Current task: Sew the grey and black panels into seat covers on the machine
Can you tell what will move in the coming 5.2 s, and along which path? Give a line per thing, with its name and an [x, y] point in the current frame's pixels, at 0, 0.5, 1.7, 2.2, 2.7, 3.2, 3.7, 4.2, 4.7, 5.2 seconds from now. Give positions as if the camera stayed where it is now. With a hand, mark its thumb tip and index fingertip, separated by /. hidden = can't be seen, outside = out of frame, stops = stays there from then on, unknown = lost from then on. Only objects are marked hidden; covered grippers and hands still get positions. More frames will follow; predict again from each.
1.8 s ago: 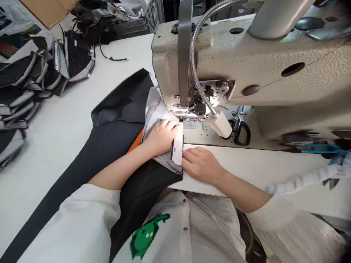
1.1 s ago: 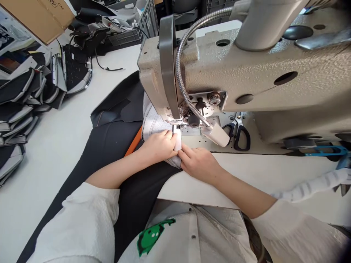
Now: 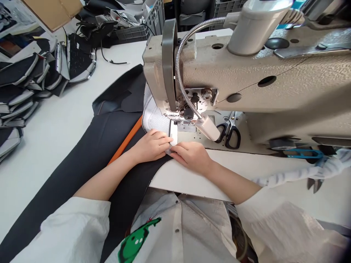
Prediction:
large black seat cover with orange stripe and grey end: [118, 145] [118, 142] [116, 131] stops
left hand: [166, 147]/[166, 148] [169, 148]/[169, 143] [165, 126]/[168, 128] [167, 128]/[168, 129] [169, 120]/[167, 123] [168, 120]/[169, 123] [168, 118]/[169, 120] [169, 125]/[171, 126] stops
right hand: [170, 154]/[173, 151] [179, 149]/[177, 146] [180, 139]/[180, 129] [186, 139]/[176, 129] [183, 135]/[178, 129] stops

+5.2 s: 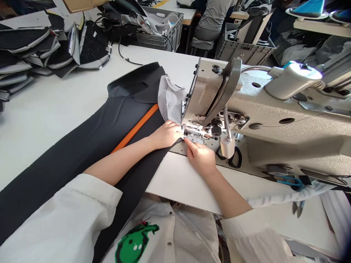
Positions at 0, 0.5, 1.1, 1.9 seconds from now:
left hand: [179, 135]/[179, 137] [180, 131]/[178, 134] [180, 128]/[178, 132] [180, 118]/[178, 107]

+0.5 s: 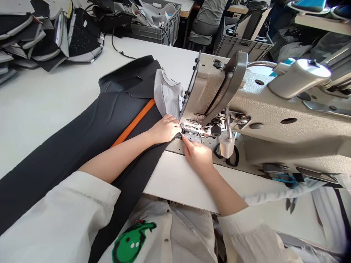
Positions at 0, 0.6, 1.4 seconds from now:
large black seat cover with orange stripe and grey end: [122, 128] [122, 126] [114, 136]
left hand: [177, 130]/[176, 132] [178, 126]/[175, 130] [178, 116]/[176, 105]

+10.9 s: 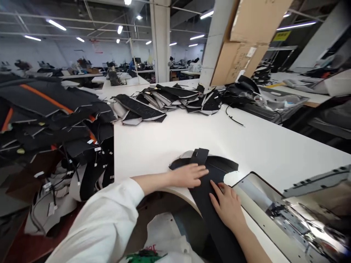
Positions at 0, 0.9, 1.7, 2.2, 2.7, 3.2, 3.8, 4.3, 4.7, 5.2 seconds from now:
curved black panel with grey edge: [211, 190] [220, 188] [230, 215] [243, 215] [220, 201] [258, 235] [263, 252] [254, 239] [251, 234] [257, 233]
small grey fabric tab: [200, 157] [223, 163] [238, 190] [242, 195] [246, 201] [251, 207] [250, 222] [259, 212] [261, 212] [262, 212]
left hand: [192, 178]/[193, 179] [214, 182]/[217, 182] [222, 207]/[226, 197] [218, 193]/[227, 193] [237, 195]/[234, 201] [240, 217]/[248, 209] [240, 233]/[256, 225] [243, 202]/[261, 218] [244, 200]/[265, 218] [248, 204]/[266, 218]
right hand: [213, 192]/[212, 181] [207, 206]/[215, 188] outside unknown

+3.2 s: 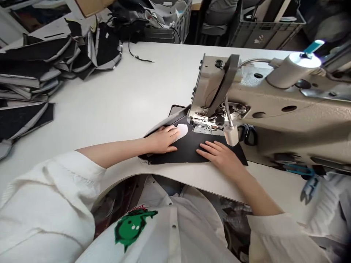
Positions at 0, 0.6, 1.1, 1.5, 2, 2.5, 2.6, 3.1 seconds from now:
curved black panel with grey edge: [189, 146] [194, 154] [188, 150] [186, 149] [189, 146] [189, 143] [188, 143] [190, 139]
small grey fabric tab: [180, 131] [183, 142] [186, 130] [187, 129] [188, 128] [187, 128] [187, 128] [187, 125]
left hand: [175, 146]/[179, 134] [178, 157]/[187, 141] [173, 133]/[189, 133] [174, 131]/[191, 131] [177, 131]/[191, 129] [177, 131]/[190, 130] [177, 131]/[189, 130] [181, 129]/[191, 130]
right hand: [208, 155]/[196, 150] [220, 151]/[208, 144] [203, 153]/[194, 147] [204, 153]/[193, 145] [204, 153]/[195, 145] [190, 159]/[181, 151] [191, 159]/[182, 151] [186, 154]/[180, 146]

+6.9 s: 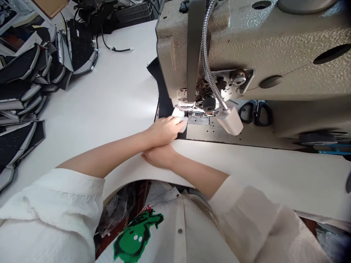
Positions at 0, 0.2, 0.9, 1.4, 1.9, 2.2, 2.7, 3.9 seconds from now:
curved black panel with grey edge: [165, 99] [167, 95] [171, 76] [174, 79] [175, 73] [139, 117] [138, 140] outside
left hand: [172, 128]/[179, 128] [174, 127]/[179, 128] [179, 114]/[182, 115] [172, 125]/[171, 106] [173, 113]/[171, 110] [161, 155]/[156, 150] [140, 140]/[138, 128] unknown
right hand: [147, 154]/[144, 152] [173, 150]/[168, 142] [185, 139]/[182, 132] [186, 139]/[182, 132] [187, 140]/[182, 134] [186, 142]/[179, 133] [183, 149]/[182, 146] outside

